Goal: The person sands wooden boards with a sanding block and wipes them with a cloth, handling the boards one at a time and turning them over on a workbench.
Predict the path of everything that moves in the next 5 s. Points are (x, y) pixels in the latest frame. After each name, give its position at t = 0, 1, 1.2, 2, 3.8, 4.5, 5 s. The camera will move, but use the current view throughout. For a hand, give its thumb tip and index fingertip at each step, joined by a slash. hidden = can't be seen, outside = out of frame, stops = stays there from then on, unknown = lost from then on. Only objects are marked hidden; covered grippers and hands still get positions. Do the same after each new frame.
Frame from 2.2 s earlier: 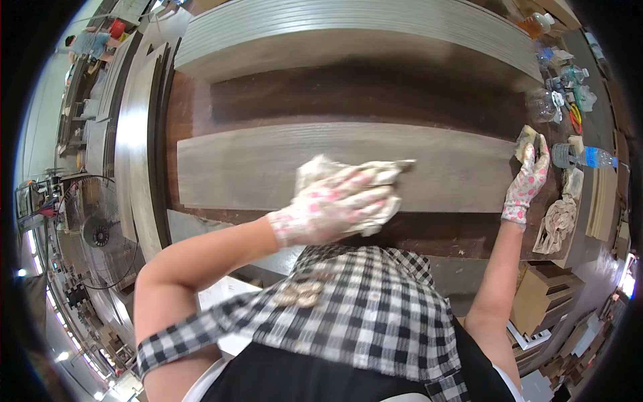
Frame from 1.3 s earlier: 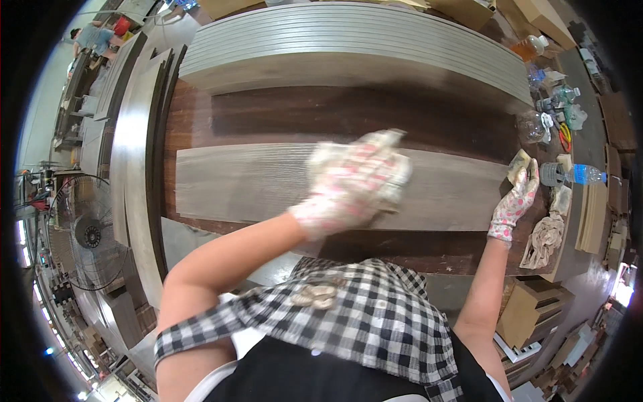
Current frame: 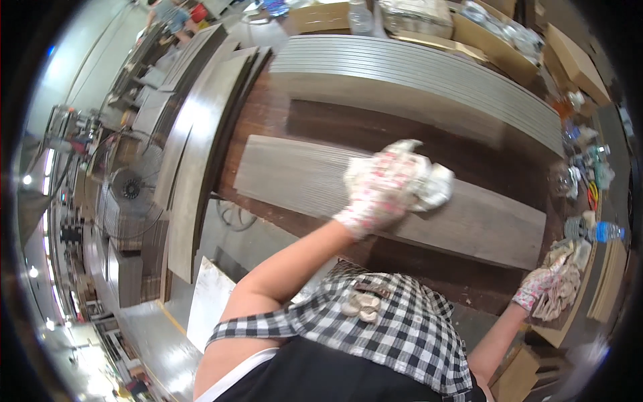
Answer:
crumpled off-white cloth: (404, 179) (226, 140) (220, 153) (368, 210) (352, 193) (366, 190) (303, 169)
yellow and gray sanding block: (558, 259) (593, 218) (590, 239) (445, 164) (416, 137) (241, 167) (326, 126)
gray-brown wooden board: (394, 201) (410, 193) (411, 195) (389, 192) (381, 192) (389, 184) (363, 180)
left hand: (414, 194)/(420, 162) (218, 131)/(227, 126) (195, 148)/(205, 140) (380, 231)/(388, 208) (368, 207)/(367, 189) (393, 209)/(395, 189) (326, 169)/(296, 148)
right hand: (562, 257)/(569, 251) (600, 222)/(597, 208) (591, 245)/(585, 225) (443, 173)/(452, 145) (421, 145)/(419, 117) (247, 171)/(232, 160) (327, 126)/(329, 104)

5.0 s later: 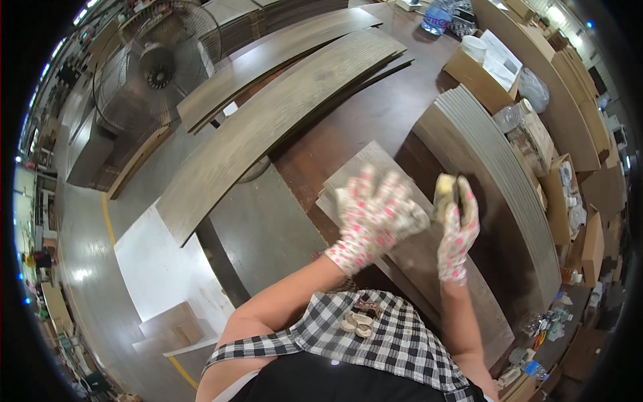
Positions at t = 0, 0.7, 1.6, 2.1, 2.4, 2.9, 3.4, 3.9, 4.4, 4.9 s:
crumpled off-white cloth: (388, 208) (328, 153) (370, 138) (300, 157) (288, 204) (275, 209) (337, 205) (285, 165) (373, 197) (434, 233)
yellow and gray sanding block: (447, 197) (437, 208) (444, 209) (447, 208) (381, 179) (354, 159) (461, 243) (457, 240) (505, 279) (508, 347)
gray-brown wooden board: (427, 251) (425, 250) (430, 254) (423, 250) (419, 248) (419, 248) (431, 252) (417, 248) (413, 259) (413, 259)
left hand: (406, 222)/(397, 186) (323, 166)/(325, 145) (373, 134)/(373, 125) (317, 159)/(320, 150) (277, 202)/(276, 186) (268, 208)/(260, 191) (359, 203)/(366, 189) (300, 163)/(310, 157) (392, 213)/(401, 189) (444, 247)/(459, 232)
right hand: (451, 201)/(462, 181) (439, 215)/(460, 195) (447, 217)/(465, 198) (452, 214)/(467, 197) (381, 190)/(391, 162) (355, 168)/(361, 140) (463, 245)/(473, 230) (459, 245)/(471, 230) (509, 288)/(519, 279) (510, 355)/(513, 355)

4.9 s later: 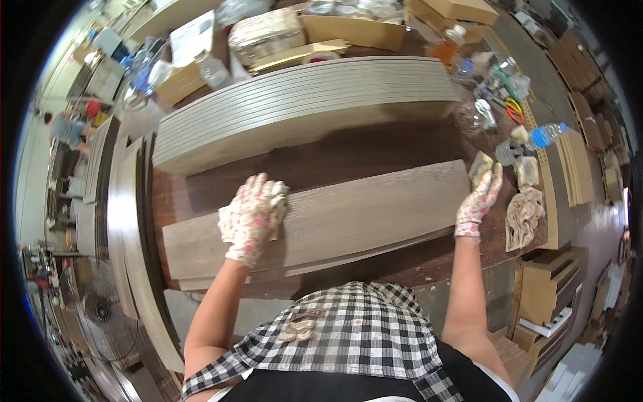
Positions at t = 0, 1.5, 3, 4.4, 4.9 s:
crumpled off-white cloth: (257, 211) (187, 281) (226, 353) (183, 274) (227, 267)
yellow and gray sanding block: (480, 169) (343, 163) (209, 263) (330, 202) (325, 198)
gray-brown wooden board: (321, 220) (309, 217) (204, 227) (128, 258) (128, 258)
gray-brown wooden board: (327, 262) (327, 262) (327, 262) (307, 223) (306, 224)
left hand: (279, 205)/(276, 182) (185, 275)/(182, 267) (208, 354)/(210, 353) (188, 279)/(176, 263) (276, 276)/(277, 254)
right hand: (490, 174)/(498, 166) (349, 162)/(358, 134) (202, 267)/(203, 239) (336, 202)/(335, 179) (329, 197)/(330, 175)

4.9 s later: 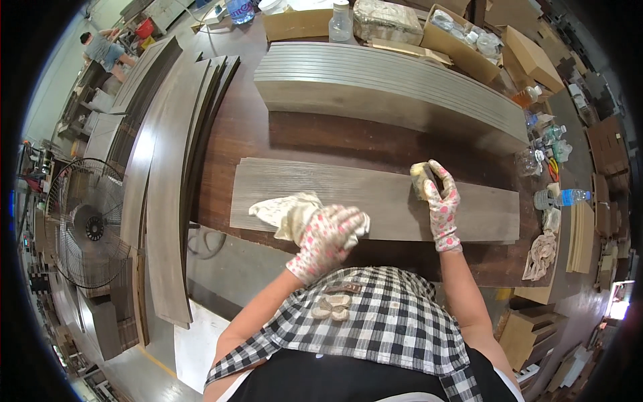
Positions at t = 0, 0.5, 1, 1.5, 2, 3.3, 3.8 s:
crumpled off-white cloth: (297, 216) (239, 195) (222, 192) (210, 225) (269, 194) (295, 223) (348, 210)
yellow and gray sanding block: (423, 180) (422, 170) (529, 197) (540, 215) (496, 195) (454, 182) (525, 212)
gray-brown wooden board: (377, 202) (393, 203) (424, 211) (422, 208) (385, 208) (388, 209) (423, 212)
left hand: (349, 240)/(363, 217) (261, 194)/(261, 166) (243, 163)/(245, 154) (185, 195)/(191, 188) (273, 200)/(265, 181) (352, 239)/(355, 224) (387, 217)/(393, 186)
right hand: (429, 180)/(433, 163) (427, 171)/(435, 152) (537, 197)/(537, 193) (545, 222)/(539, 204) (501, 196)/(505, 181) (456, 190)/(457, 172) (530, 215)/(536, 206)

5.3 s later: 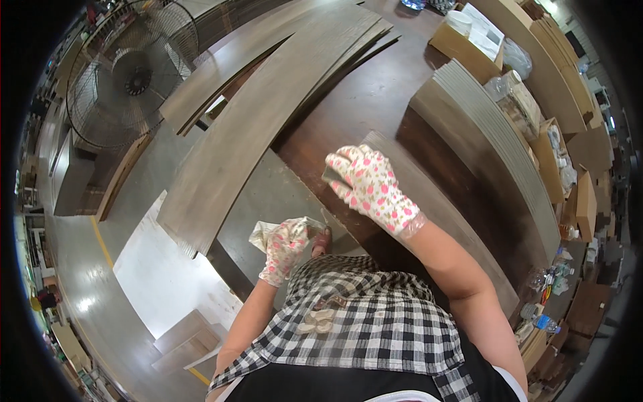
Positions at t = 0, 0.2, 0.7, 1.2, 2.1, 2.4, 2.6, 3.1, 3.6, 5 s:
crumpled off-white cloth: (276, 235) (283, 231) (269, 190) (278, 148) (288, 207) (268, 215) (285, 238) (251, 269) (230, 304) (298, 134)
yellow and gray sanding block: (334, 175) (336, 170) (423, 141) (446, 185) (468, 292) (455, 326) (462, 319) (483, 259) (305, 128) (515, 291)
gray-brown wooden board: (434, 227) (434, 227) (434, 227) (435, 230) (444, 257) (438, 263) (451, 266) (438, 198) (268, 107) (268, 65)
gray-brown wooden board: hidden hidden hidden hidden hidden hidden hidden (472, 271) (472, 271) (433, 241)
left hand: (304, 232)/(303, 223) (312, 232)/(311, 223) (323, 187)/(320, 164) (315, 148)/(317, 134) (307, 170)/(306, 153) (283, 163)/(284, 159) (301, 189)/(303, 168) (221, 246)/(211, 216) (194, 284)/(194, 281) (317, 108)/(326, 96)
right hand: (336, 184)/(335, 159) (338, 172)/(340, 154) (426, 147)/(432, 130) (449, 190)/(458, 175) (479, 301)/(470, 273) (465, 331)/(454, 309) (475, 325)/(463, 301) (501, 270)/(487, 227) (312, 115)/(299, 111) (520, 296)/(523, 292)

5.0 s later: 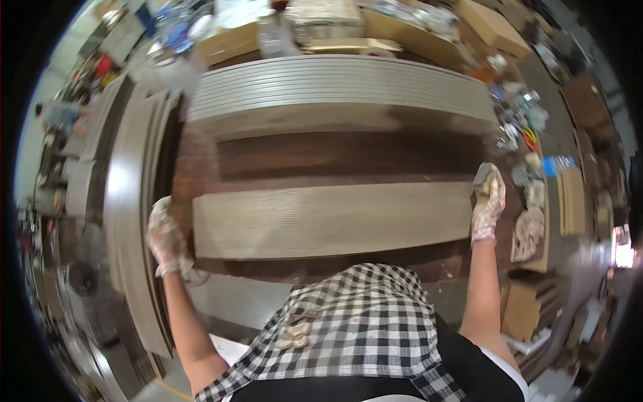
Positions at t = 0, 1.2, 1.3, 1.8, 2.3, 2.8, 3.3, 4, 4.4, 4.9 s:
crumpled off-white cloth: (173, 241) (158, 282) (185, 250) (185, 230) (189, 239) (201, 254) (201, 255) (192, 237) (206, 261) (216, 294)
yellow and gray sanding block: (484, 177) (520, 198) (503, 182) (413, 177) (418, 183) (345, 187) (220, 194) (508, 197) (460, 263) (449, 260)
gray-brown wooden board: (337, 220) (340, 221) (342, 219) (336, 212) (338, 227) (348, 227) (358, 226) (341, 224) (351, 222) (355, 233)
left hand: (167, 215)/(167, 200) (137, 276)/(131, 266) (180, 251)/(174, 240) (194, 211)/(190, 193) (186, 219)/(185, 206) (209, 229)/(203, 219) (204, 230)/(199, 221) (194, 220)/(192, 212) (202, 243)/(194, 232) (211, 274)/(202, 266)
right hand: (493, 178)/(495, 170) (527, 204)/(521, 195) (516, 185)/(510, 172) (421, 176)/(422, 157) (429, 183)/(433, 166) (344, 193)/(344, 173) (222, 210)/(220, 194) (510, 197)/(512, 186) (471, 261)/(454, 247) (465, 259)/(447, 238)

